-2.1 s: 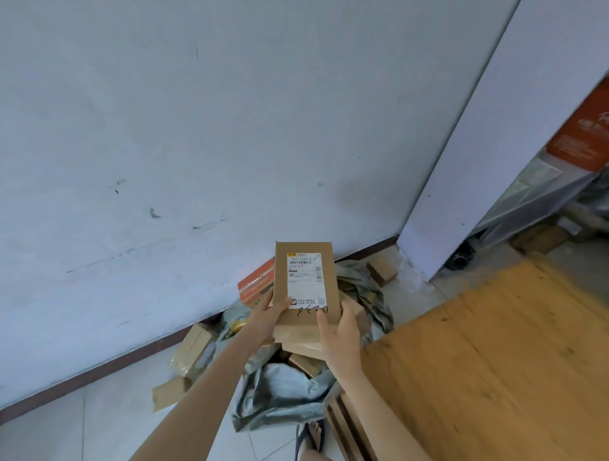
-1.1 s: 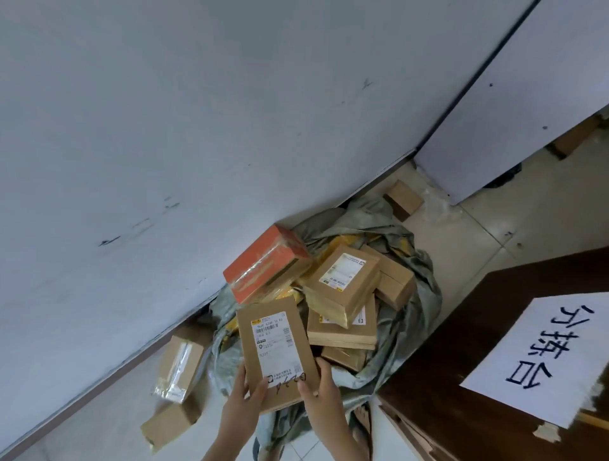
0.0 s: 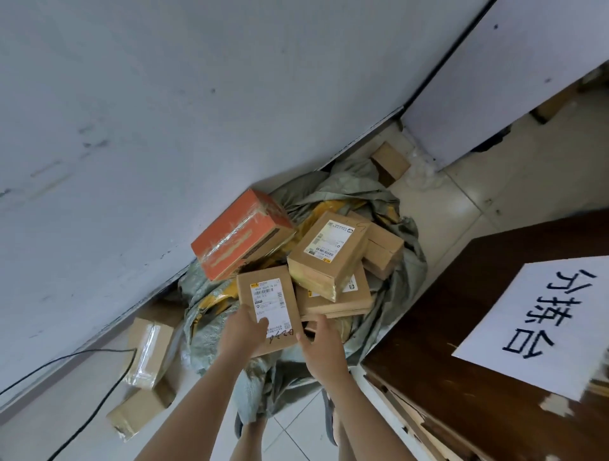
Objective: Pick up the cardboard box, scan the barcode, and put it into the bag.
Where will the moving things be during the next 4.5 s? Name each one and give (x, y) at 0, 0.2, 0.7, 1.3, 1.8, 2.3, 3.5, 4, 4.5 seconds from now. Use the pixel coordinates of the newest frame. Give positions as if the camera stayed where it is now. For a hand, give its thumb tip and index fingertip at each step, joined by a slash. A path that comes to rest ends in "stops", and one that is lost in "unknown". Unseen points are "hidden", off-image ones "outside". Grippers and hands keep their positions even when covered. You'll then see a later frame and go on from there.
left hand: (263, 318)/(250, 306) (285, 295)/(283, 304) outside unknown
right hand: (298, 329)/(308, 317) (317, 323)/(328, 310) outside unknown

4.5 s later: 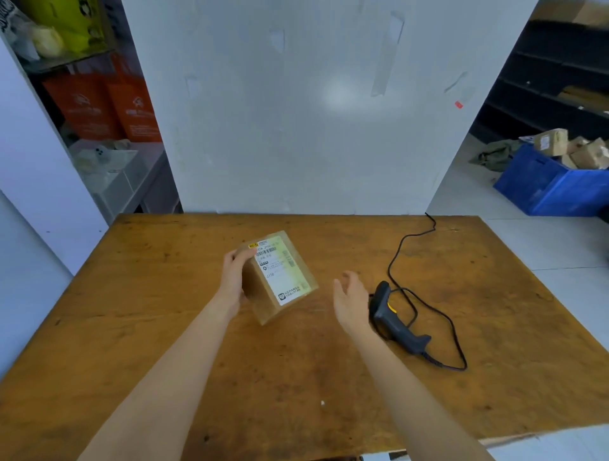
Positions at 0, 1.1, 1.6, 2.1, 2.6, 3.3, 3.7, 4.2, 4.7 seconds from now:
small taped cardboard box with yellowish label: (277, 276) (269, 281) (274, 279) (274, 278) (265, 287) (207, 302) (54, 376) outside outside
black corded barcode scanner: (395, 323) (301, 316) (297, 317) (297, 320) (348, 325) (346, 334) stops
left hand: (256, 251)/(248, 251) (248, 263)/(243, 264) (252, 264)/(250, 262) (250, 264)/(246, 258) (230, 269)/(230, 268) (141, 310)/(149, 309) outside outside outside
right hand: (336, 279)/(343, 273) (291, 334)/(290, 331) (281, 334)/(284, 328) (280, 335)/(281, 330) (333, 342)/(351, 324) (224, 350)/(233, 310) (25, 425)/(30, 391) outside outside

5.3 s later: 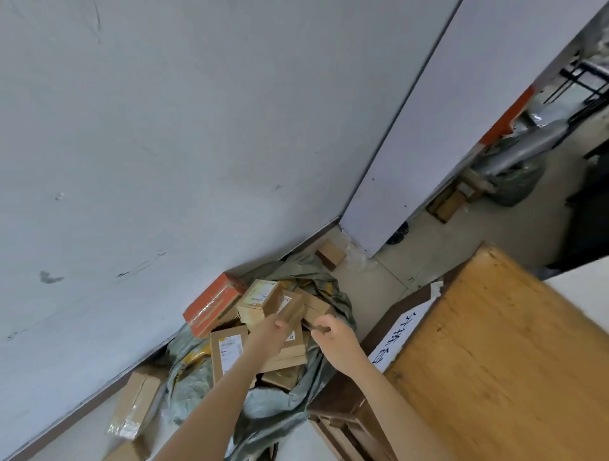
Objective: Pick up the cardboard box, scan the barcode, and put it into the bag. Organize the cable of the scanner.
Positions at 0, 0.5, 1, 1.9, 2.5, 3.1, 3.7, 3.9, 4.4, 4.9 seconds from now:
left hand: (283, 323)/(286, 325) (403, 342)/(397, 341) outside outside outside outside outside outside outside outside
right hand: (313, 330)/(312, 322) (444, 367)/(440, 356) outside outside outside outside outside outside outside outside

